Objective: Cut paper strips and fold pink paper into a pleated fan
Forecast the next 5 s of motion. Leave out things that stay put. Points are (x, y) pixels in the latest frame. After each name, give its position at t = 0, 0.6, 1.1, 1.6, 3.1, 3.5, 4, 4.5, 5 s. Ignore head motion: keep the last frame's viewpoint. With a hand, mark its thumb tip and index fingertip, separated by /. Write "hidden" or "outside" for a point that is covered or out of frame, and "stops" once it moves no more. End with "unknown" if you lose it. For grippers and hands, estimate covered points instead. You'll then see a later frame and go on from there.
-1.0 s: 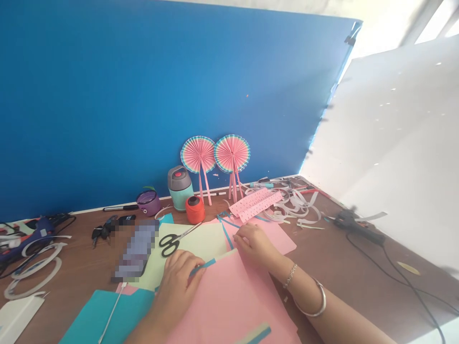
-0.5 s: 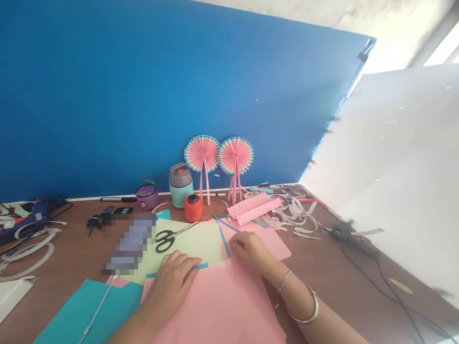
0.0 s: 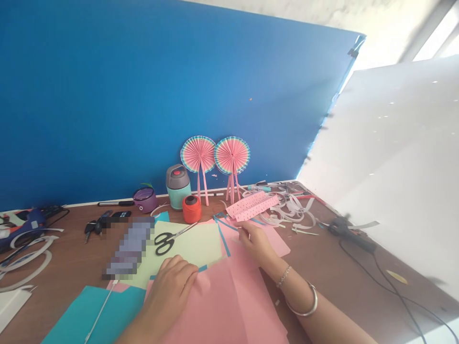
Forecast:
pink dotted sticker sheet: (252, 205) (252, 205) (252, 205) (252, 205) (252, 205) (252, 205) (252, 205) (251, 213) (250, 215)
thin white tape roll: hidden hidden hidden (265, 204) (240, 218) (232, 224) (231, 218) (253, 208) (243, 221)
narrow blue paper strip: (229, 226) (226, 221) (235, 218) (238, 222) stops
left hand: (195, 271)/(198, 282) (195, 271)/(197, 280) (198, 275)/(198, 283) (197, 277)/(201, 284) (221, 250)/(224, 224) (215, 246)/(222, 240) (209, 243)/(212, 236) (212, 249)/(219, 238) (213, 250)/(222, 242)
right hand: (243, 231)/(233, 227) (242, 234)/(233, 235) (249, 229)/(244, 235) (260, 215)/(260, 218) (233, 235)/(233, 242) (227, 242)/(226, 244) (234, 237)/(223, 234) (252, 221)/(243, 217) (252, 232)/(241, 228)

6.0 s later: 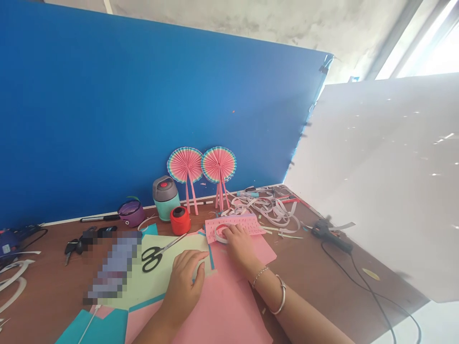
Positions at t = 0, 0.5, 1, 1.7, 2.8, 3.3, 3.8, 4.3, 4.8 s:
pink dotted sticker sheet: (234, 226) (226, 219) stops
thin white tape roll: (224, 234) (215, 221) stops
thin white tape roll: hidden (261, 206) (260, 207) (236, 209) (220, 240) (200, 257) (213, 224) (197, 245) (197, 244)
left hand: (200, 265)/(210, 256) (201, 265)/(210, 258) (201, 265)/(210, 258) (199, 264)/(209, 256) (195, 252)/(190, 231) (201, 255)/(194, 231) (177, 243)/(173, 230) (189, 250)/(191, 239) (168, 245)/(177, 238)
right hand: (231, 239)/(224, 238) (225, 233)/(216, 228) (256, 219)/(251, 219) (244, 208)/(244, 213) (220, 217)/(226, 230) (195, 233)/(206, 248) (217, 213)/(215, 218) (199, 240)/(197, 246) (205, 237)/(203, 243)

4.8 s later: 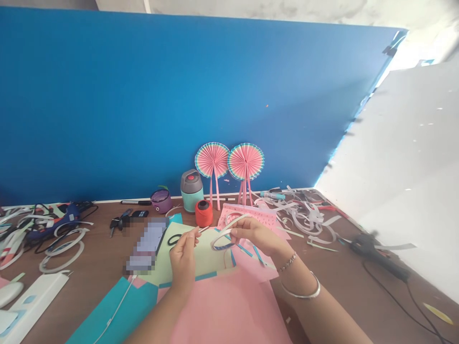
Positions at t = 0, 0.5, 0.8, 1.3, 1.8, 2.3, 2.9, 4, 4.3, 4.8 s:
thin white tape roll: (225, 239) (227, 237) (224, 231) (221, 236) (230, 244) (230, 244) (218, 237) (230, 228) (236, 223) (240, 225)
short piece of white tape: hidden hidden hidden hidden hidden hidden hidden (211, 229) (221, 231) (226, 233)
left hand: (194, 234)/(201, 230) (194, 232)/(199, 239) (199, 234)/(197, 224) (205, 240)/(210, 232) (211, 246)/(217, 243) (212, 247)/(214, 246) (205, 237)/(205, 230) (203, 233)/(204, 236) (209, 231)/(203, 228) (214, 234)/(203, 222)
right hand: (230, 233)/(227, 238) (232, 231)/(230, 233) (233, 232)/(230, 232) (231, 241)/(229, 240) (231, 225)/(231, 227) (231, 224)/(230, 226) (225, 251)/(218, 244) (230, 234)/(242, 245) (239, 234)/(246, 247) (242, 236)/(245, 251)

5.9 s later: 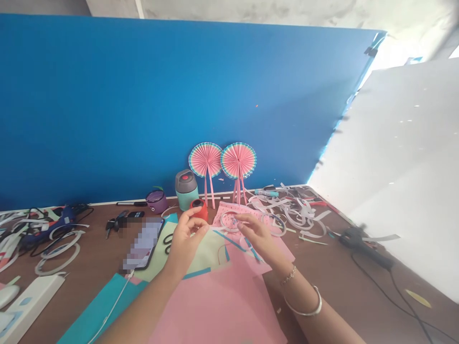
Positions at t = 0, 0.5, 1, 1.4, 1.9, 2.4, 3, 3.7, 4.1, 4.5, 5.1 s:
short piece of white tape: (218, 228) (217, 246) (217, 263) (216, 267) stops
left hand: (208, 224)/(202, 211) (206, 247)/(207, 239) (201, 269)/(206, 273) (201, 272)/(207, 274) (201, 272)/(208, 274) (200, 271)/(207, 276) (199, 270)/(207, 275) (192, 289)/(211, 278) (194, 291)/(209, 283) (196, 292)/(210, 291) (196, 292)/(211, 289)
right hand: (241, 224)/(237, 218) (231, 244)/(227, 249) (227, 264)/(231, 267) (229, 269)/(232, 271) (228, 268)/(231, 270) (229, 269)/(232, 269) (231, 269)/(232, 268) (232, 269)/(231, 269) (235, 269)/(236, 270) (235, 269)/(238, 271) (235, 266)/(231, 267)

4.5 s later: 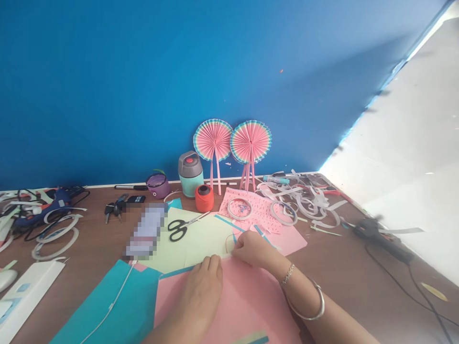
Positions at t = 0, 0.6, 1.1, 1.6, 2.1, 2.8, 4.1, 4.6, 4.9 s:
left hand: (204, 280)/(218, 278) (204, 280)/(218, 276) (208, 281)/(220, 277) (203, 277)/(216, 270) (206, 252)/(212, 250) (215, 256)/(217, 263) stops
right hand: (244, 258)/(248, 261) (243, 255)/(239, 255) (246, 246)/(256, 252) (243, 257)/(249, 257) (240, 244)/(240, 247) (237, 256)/(227, 257) (240, 240)/(235, 241) (229, 254)/(222, 258) (228, 255)/(221, 259)

